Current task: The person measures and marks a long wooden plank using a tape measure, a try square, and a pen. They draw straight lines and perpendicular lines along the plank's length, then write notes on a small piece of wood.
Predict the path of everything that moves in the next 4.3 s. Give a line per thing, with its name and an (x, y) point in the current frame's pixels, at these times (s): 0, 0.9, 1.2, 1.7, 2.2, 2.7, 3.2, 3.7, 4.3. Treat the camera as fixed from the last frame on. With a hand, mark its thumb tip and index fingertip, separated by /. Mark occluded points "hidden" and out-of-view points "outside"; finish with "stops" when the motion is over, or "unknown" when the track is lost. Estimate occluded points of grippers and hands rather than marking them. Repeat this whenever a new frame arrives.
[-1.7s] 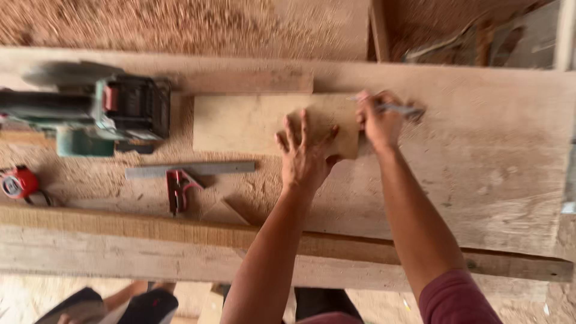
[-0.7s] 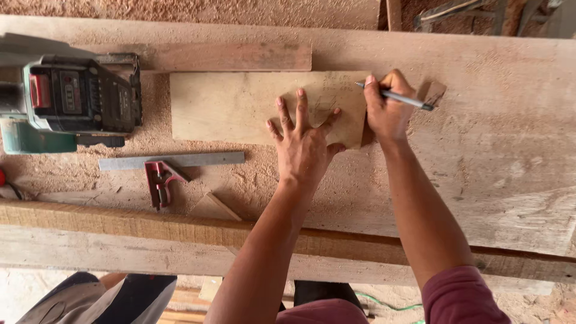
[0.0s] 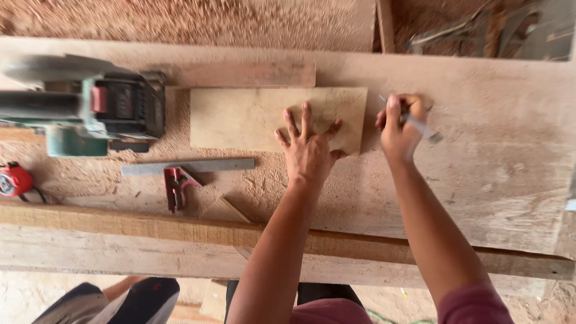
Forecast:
gray pen: (414, 121) (464, 307) (442, 298) (409, 295) (357, 296) (275, 283) (273, 273) (218, 258) (313, 286)
long narrow wooden plank: (207, 230) (231, 239) (222, 237) (216, 234) (191, 237) (148, 231) (122, 223) (75, 224) (131, 220)
left hand: (343, 159)/(340, 123) (327, 258)/(349, 250) (321, 263)/(330, 237) (316, 281)/(342, 253) (268, 300)/(269, 282) (228, 294)/(233, 267) (155, 260)/(150, 222) (148, 241)/(160, 233) (234, 294)/(251, 281)
right hand: (391, 98)/(393, 103) (468, 280)/(477, 268) (443, 274)/(448, 271) (405, 268)/(413, 262) (348, 277)/(354, 273) (265, 271)/(272, 264) (264, 254)/(276, 254) (207, 254)/(215, 234) (306, 272)/(313, 260)

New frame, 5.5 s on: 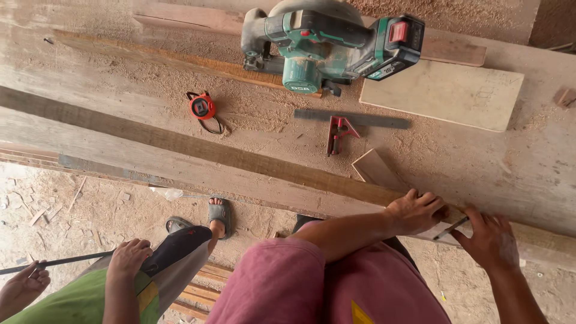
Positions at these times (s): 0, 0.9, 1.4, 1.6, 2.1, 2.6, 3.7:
gray pen: (453, 227) (449, 223) (445, 222) (427, 221) (428, 220) (356, 199) outside
long narrow wooden plank: (288, 172) (316, 174) (299, 172) (299, 176) (290, 174) (290, 174) (402, 202)
orange tape measure: (202, 106) (202, 106) (202, 106) (202, 106) (202, 106) (279, 161) outside
left hand: (428, 224)/(443, 215) (319, 204)/(315, 158) (291, 186)/(284, 155) (292, 185)/(287, 155) (250, 121)/(222, 103) (285, 156)/(293, 157) (368, 207)/(367, 176)
right hand: (450, 232)/(466, 205) (448, 226)/(464, 207) (442, 223)/(462, 204) (429, 220)/(447, 206) (429, 216)/(430, 206) (349, 200)/(342, 186) (560, 145)/outside

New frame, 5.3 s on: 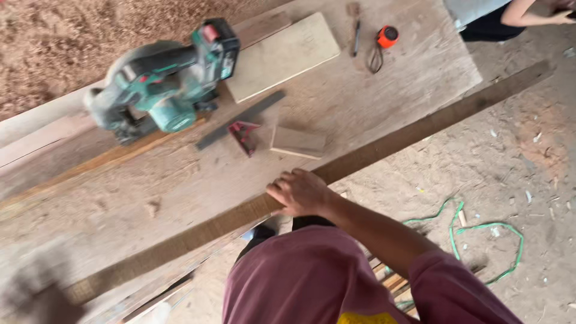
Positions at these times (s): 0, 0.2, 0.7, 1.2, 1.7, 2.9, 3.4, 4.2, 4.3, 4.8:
long narrow wooden plank: (243, 214) (207, 223) (202, 208) (193, 213) (205, 204) (190, 201) (196, 195) (201, 193) (204, 192) (206, 193)
small flat wooden block: (298, 142) (298, 142) (295, 141) (278, 160) (274, 158) (279, 149) (278, 146) (292, 143) stops
right hand: (272, 218)/(273, 188) (247, 221)/(240, 191) (303, 159)/(312, 130) (278, 194)/(304, 166) (274, 183)/(296, 163) (338, 138)/(346, 115) (278, 182)/(305, 147) (291, 171)/(311, 143) stops

